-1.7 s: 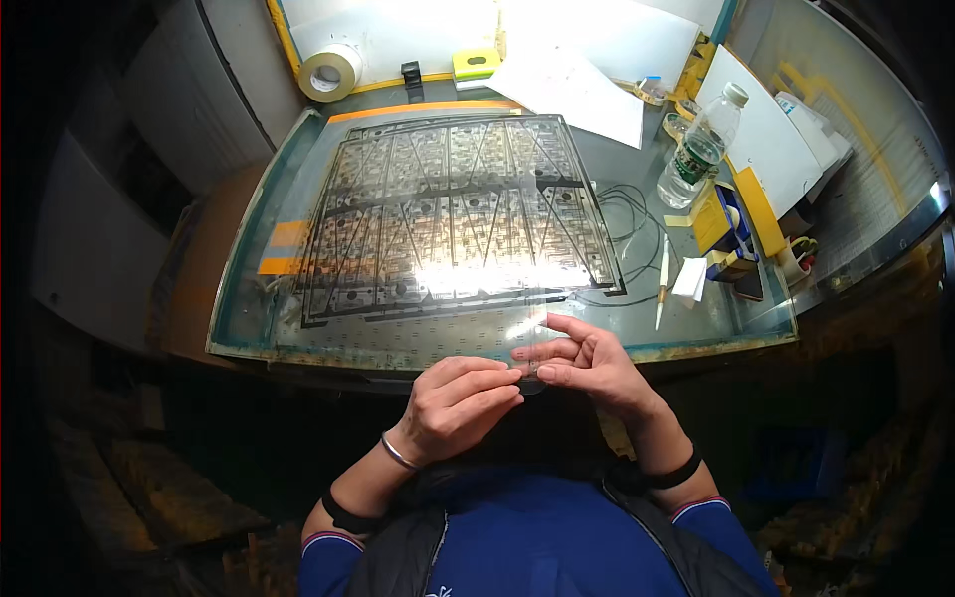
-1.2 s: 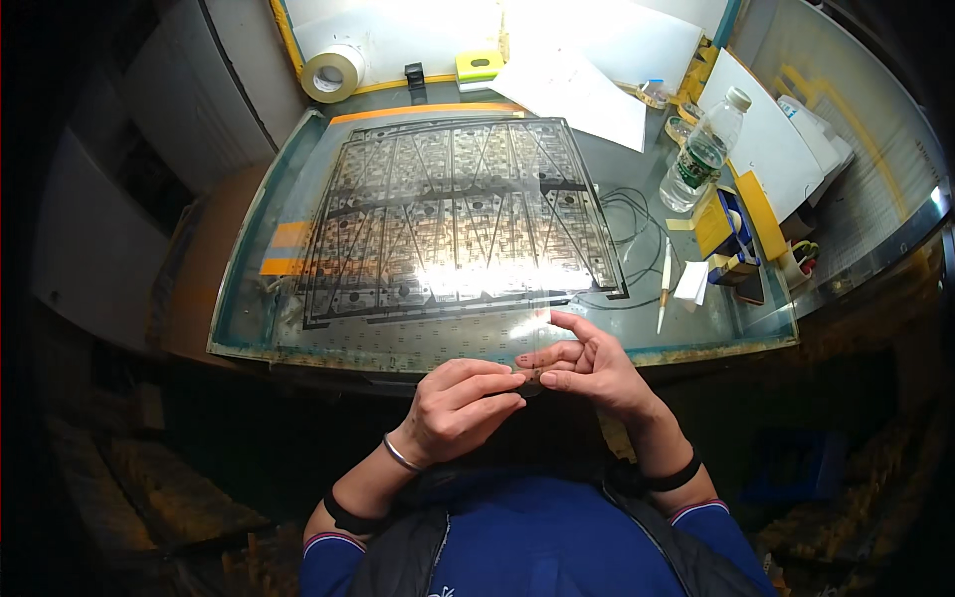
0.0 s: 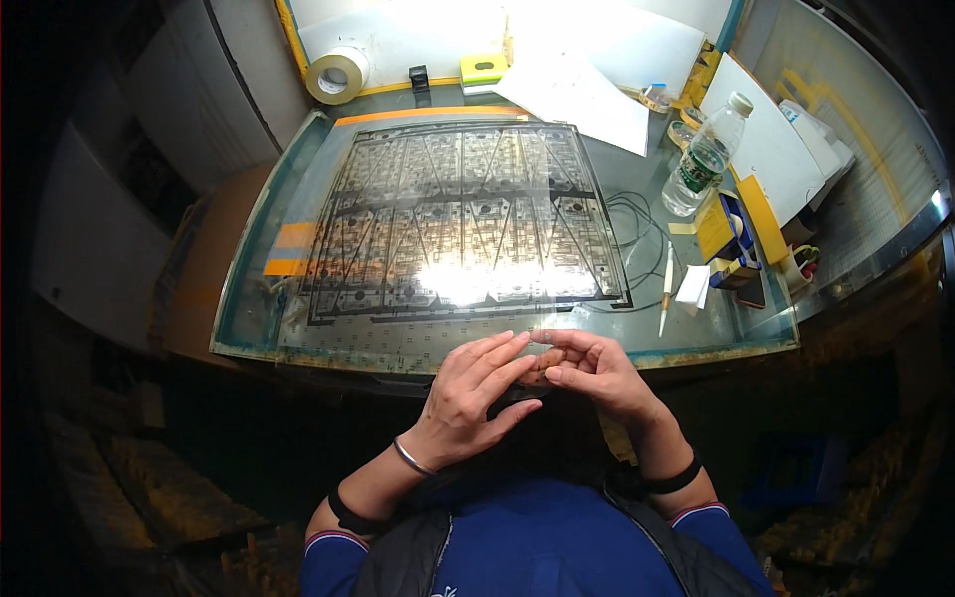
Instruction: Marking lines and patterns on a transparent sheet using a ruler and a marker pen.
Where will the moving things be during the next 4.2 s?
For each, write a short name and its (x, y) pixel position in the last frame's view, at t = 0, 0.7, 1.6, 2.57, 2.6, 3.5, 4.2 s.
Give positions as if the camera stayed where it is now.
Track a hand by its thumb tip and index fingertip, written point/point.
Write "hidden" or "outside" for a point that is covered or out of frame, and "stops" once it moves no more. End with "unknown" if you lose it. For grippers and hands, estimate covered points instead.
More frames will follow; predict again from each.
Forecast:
clear film sheet with small black marks: (424, 254) (426, 253) (425, 252) (428, 255) (428, 255) (426, 279) (388, 243)
left hand: (531, 405)/(534, 357) (522, 397)/(530, 392) (497, 381)/(512, 373) unknown
right hand: (551, 372)/(532, 335) (564, 342)/(536, 331) (560, 349)/(545, 334) (546, 349)/(547, 308) (546, 349)/(547, 308) (583, 322)/(565, 308) (581, 320)/(566, 299)

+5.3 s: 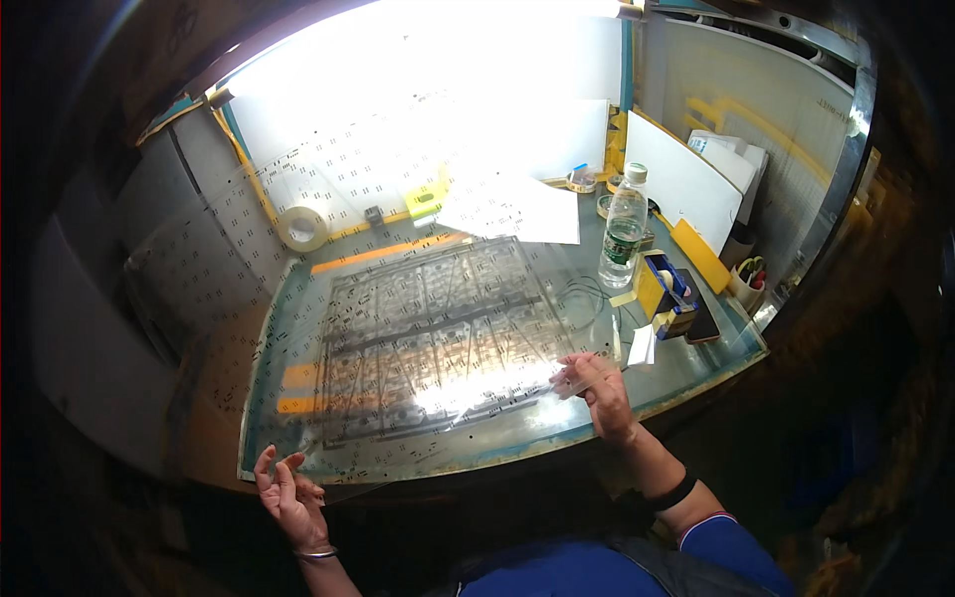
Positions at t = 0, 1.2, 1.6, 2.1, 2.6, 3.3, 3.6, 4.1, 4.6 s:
clear film sheet with small black marks: (380, 291) (353, 288) (355, 281) (379, 273) (393, 271) (379, 272) (377, 270) (380, 268) (376, 275)
left hand: (275, 463)/(269, 445) (276, 467)/(269, 448) (279, 468)/(274, 450) (289, 455)/(285, 437) stops
right hand: (583, 360)/(564, 356) (569, 372)/(561, 370) stops

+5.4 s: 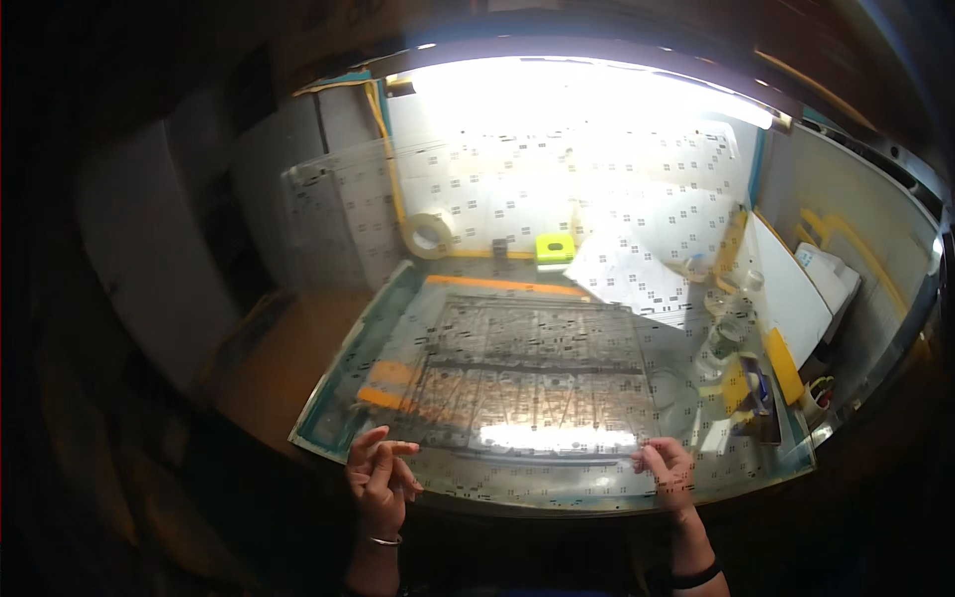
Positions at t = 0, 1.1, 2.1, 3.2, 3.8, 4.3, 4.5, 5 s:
clear film sheet with small black marks: (515, 310) (523, 295) (516, 311) (517, 324) (530, 336) (525, 386) (514, 409) (533, 472)
white pen-like tool with brown band: (694, 425) (694, 425) (694, 425) (694, 425) (692, 433) (690, 439) (697, 435) (661, 480)
left hand: (379, 445)/(382, 425) (360, 446)/(359, 423) (369, 442)/(369, 418) unknown
right hand: (646, 449)/(641, 445) (634, 452)/(628, 445) (640, 451)/(635, 446) (638, 452)/(634, 446) (687, 424)/(700, 403) (684, 437)/(694, 408) (694, 433)/(693, 409) (664, 476)/(653, 461)

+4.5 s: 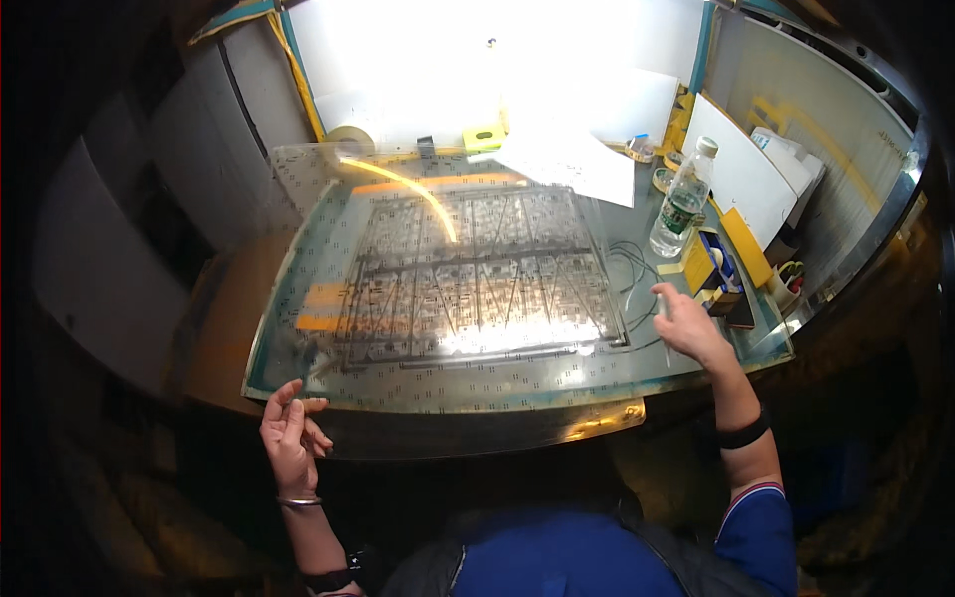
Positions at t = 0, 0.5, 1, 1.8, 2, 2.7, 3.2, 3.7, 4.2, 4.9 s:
clear film sheet with small black marks: (455, 306) (487, 375) (491, 379) (489, 379) (489, 377) (491, 375) (492, 373) (489, 372) (481, 364) (482, 365)
white pen-like tool with brown band: (664, 319) (631, 370) (645, 351) (606, 379) (612, 385) (609, 388) (634, 371) (641, 391) (610, 412) (593, 369)
left hand: (295, 399)/(297, 381) (429, 420)/(407, 374) (493, 464)/(492, 398) (514, 463)/(518, 411) (515, 462)/(518, 407) unknown
right hand: (661, 317)/(657, 291) (635, 365)/(620, 349) (649, 328)/(605, 344) (557, 377)/(552, 372) (563, 389)/(560, 385) (564, 392)/(560, 388) (589, 340)/(576, 336) (579, 370)/(576, 385) (570, 400)/(570, 389) (539, 366)/(528, 368)

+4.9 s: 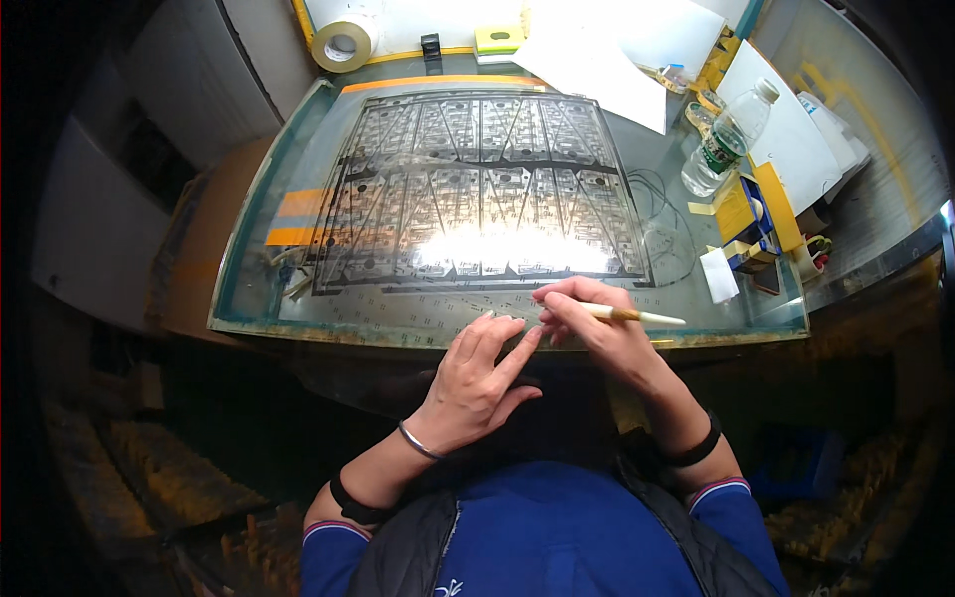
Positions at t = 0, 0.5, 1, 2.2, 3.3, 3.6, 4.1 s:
clear film sheet with small black marks: (480, 291) (480, 294) (480, 294) (477, 290) (477, 278) stops
white pen-like tool with brown band: (615, 312) (602, 321) (600, 325) (589, 362) (592, 348) (665, 376) (648, 396)
left hand: (532, 392)/(537, 332) (519, 392)/(501, 325) (518, 393)/(501, 324) (469, 349)/(465, 291) (446, 321)/(439, 280) (440, 316)/(432, 276) (437, 303)/(430, 266)
right hand: (550, 300)/(536, 300) (542, 315)/(542, 310) (542, 317)/(541, 312) (543, 329)/(536, 310) (558, 340)/(554, 310) (588, 353)/(560, 363) (592, 385)/(581, 396)

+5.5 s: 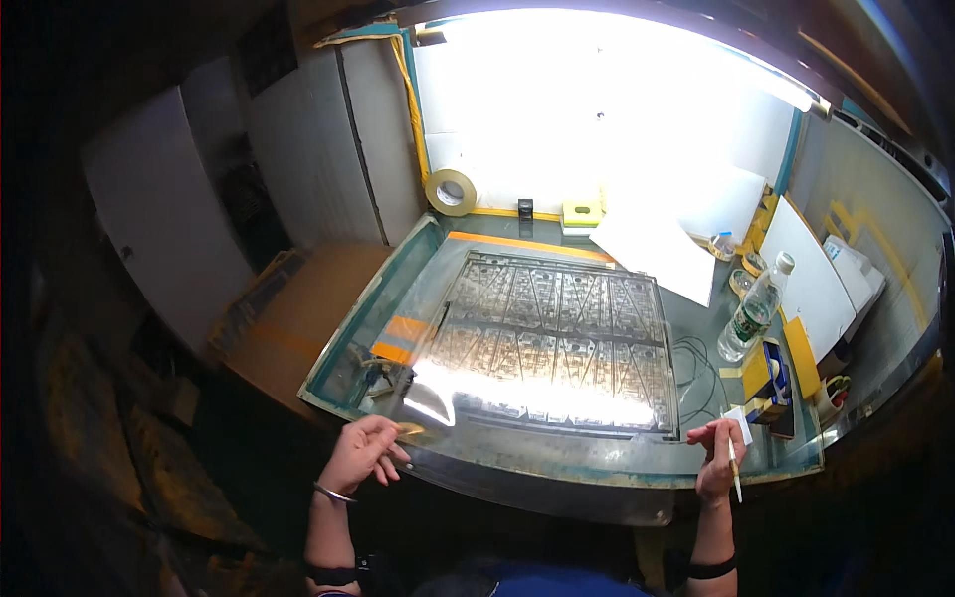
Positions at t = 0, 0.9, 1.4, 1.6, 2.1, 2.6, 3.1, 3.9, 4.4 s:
clear film sheet with small black marks: (530, 403) (316, 323) (311, 325) (311, 325) hidden hidden hidden hidden hidden
white pen-like tool with brown band: (733, 466) (728, 467) (719, 466) (719, 471) (710, 459) stops
transparent film with black circuit pattern: (555, 340) (555, 340) (555, 340) (555, 340) (545, 339) (544, 364) (543, 364) (533, 336) (524, 349)
left hand: (392, 429)/(400, 434) (272, 409)/(272, 406) (322, 432)/(319, 433) (297, 421)/(287, 421) (546, 450)/(546, 395) (520, 473)/(517, 448) (517, 466)/(519, 453) (548, 465)/(530, 424) (483, 416)/(484, 418)
right hand: (724, 422)/(710, 428) (719, 422)/(711, 429) (711, 421)/(705, 429) (708, 430)/(700, 437) (697, 418)/(685, 419) (707, 422)/(693, 421) (704, 423)/(692, 422) unknown

